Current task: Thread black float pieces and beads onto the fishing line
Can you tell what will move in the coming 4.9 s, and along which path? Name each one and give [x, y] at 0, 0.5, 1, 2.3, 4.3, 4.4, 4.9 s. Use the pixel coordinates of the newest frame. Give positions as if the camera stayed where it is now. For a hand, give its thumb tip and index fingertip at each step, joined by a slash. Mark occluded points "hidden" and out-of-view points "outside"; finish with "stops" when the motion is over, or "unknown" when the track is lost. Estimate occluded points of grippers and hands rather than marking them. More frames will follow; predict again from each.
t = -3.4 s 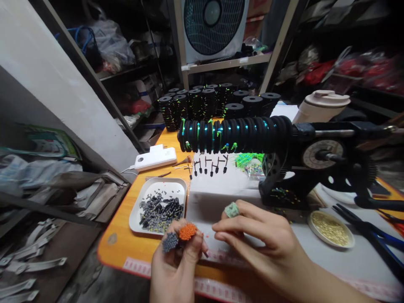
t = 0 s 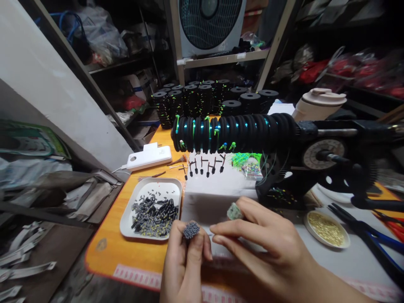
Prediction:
bunch of gray beads: [191, 231] [146, 228] [200, 228] [188, 254] hidden hidden [156, 205]
left hand: [197, 230]/[199, 248] [166, 221]/[171, 230] [217, 233]/[213, 244] [195, 242]/[200, 250] [154, 200]/[157, 205] [158, 199]/[161, 205] [186, 217]/[183, 214]
right hand: [226, 228]/[214, 236] [228, 231]/[225, 243] [219, 224]/[215, 234] [221, 233]/[213, 243] [222, 245]/[214, 261] [222, 241]/[214, 253] [228, 242]/[225, 260]

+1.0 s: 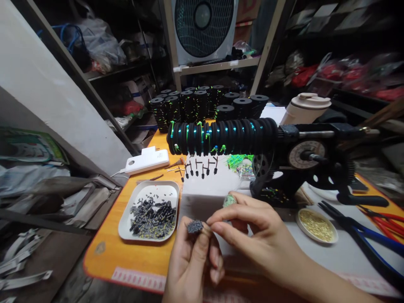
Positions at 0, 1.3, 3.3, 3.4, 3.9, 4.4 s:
bunch of gray beads: [195, 226] [184, 251] hidden hidden [153, 206] [172, 222]
black cylindrical float piece: hidden hidden hidden hidden [181, 219] [201, 239]
left hand: [210, 231]/[208, 242] [190, 240]/[195, 247] [152, 202]/[155, 207] [156, 202]/[159, 207] [181, 217]/[180, 214] [207, 239]/[196, 231]
right hand: [213, 222]/[209, 231] [215, 230]/[207, 241] [216, 243]/[208, 258] [217, 239]/[209, 250] [221, 239]/[219, 255] [225, 250]/[229, 265]

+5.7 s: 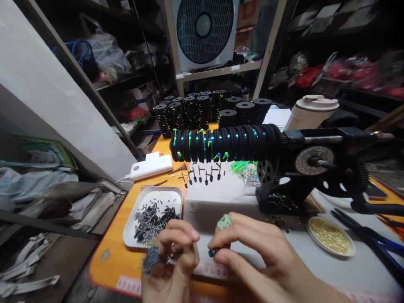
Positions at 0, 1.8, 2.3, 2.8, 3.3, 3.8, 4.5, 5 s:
bunch of gray beads: [151, 258] hidden hidden hidden [201, 270] [270, 263] [224, 280] [181, 295]
black cylindrical float piece: [213, 252] hidden hidden hidden [282, 259] [276, 254] [259, 268] [227, 273]
right hand: [223, 247]/[214, 260] [227, 264]/[215, 259] [221, 279]/[192, 253] [222, 229]/[216, 238] [293, 234]/[273, 228] [310, 254]/[279, 254] [265, 261]/[262, 273] [234, 274]/[226, 278]

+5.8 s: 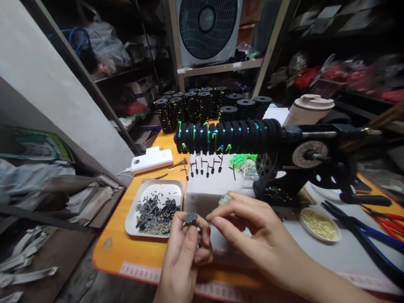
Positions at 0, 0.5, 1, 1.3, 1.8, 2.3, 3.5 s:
bunch of gray beads: [191, 219] [205, 226] [187, 222] [189, 230] [187, 229] [188, 234] [156, 252]
left hand: [194, 222]/[201, 226] [213, 223]/[213, 233] [207, 227]/[203, 228] [217, 232]/[210, 237] [215, 230]/[210, 242] [212, 228]/[207, 239] [176, 232]/[184, 231]
right hand: [214, 219]/[210, 232] [216, 220]/[211, 227] [220, 215]/[216, 225] [219, 218]/[217, 231] [218, 220]/[215, 231] [220, 229]/[206, 228] [227, 234]/[218, 242]

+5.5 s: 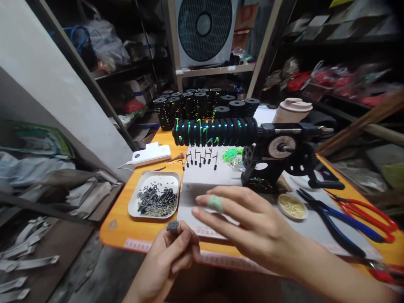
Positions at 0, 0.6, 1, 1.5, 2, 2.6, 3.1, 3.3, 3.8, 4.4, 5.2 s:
bunch of gray beads: [173, 227] [178, 264] [183, 294] outside [165, 230] [170, 207] [182, 216] [180, 221] [183, 233] [167, 223] [178, 227]
bunch of orange beads: hidden hidden hidden [236, 289] [198, 206] [188, 196] [197, 195] [195, 198] [199, 209] [175, 206] [187, 209]
right hand: [219, 230]/[203, 216] [206, 204]/[202, 210] [208, 210]/[203, 212] [214, 202]/[213, 206] [214, 190]/[214, 195] [211, 196]/[208, 199] [213, 193]/[208, 195] [215, 194]/[212, 197] [211, 207]/[209, 215] [213, 200]/[205, 206] [219, 209]/[211, 213]

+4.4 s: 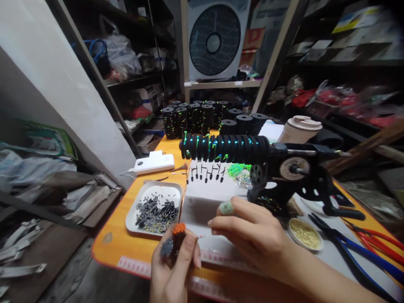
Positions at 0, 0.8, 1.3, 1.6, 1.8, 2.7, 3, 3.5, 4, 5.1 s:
bunch of gray beads: [167, 247] [179, 252] hidden hidden hidden [211, 229] [208, 228] [208, 238] [186, 235] [193, 245]
bunch of orange beads: [179, 229] [190, 233] hidden hidden hidden hidden [201, 220] stops
left hand: [195, 234]/[194, 239] [202, 238]/[204, 255] unknown
right hand: [220, 224]/[210, 230] [226, 235]/[217, 240] [222, 245]/[213, 247] [226, 239]/[218, 249] [234, 229]/[225, 236] [224, 223]/[218, 227] [226, 227]/[224, 233] [225, 227]/[216, 232] [226, 223]/[218, 227] [224, 233]/[218, 243]

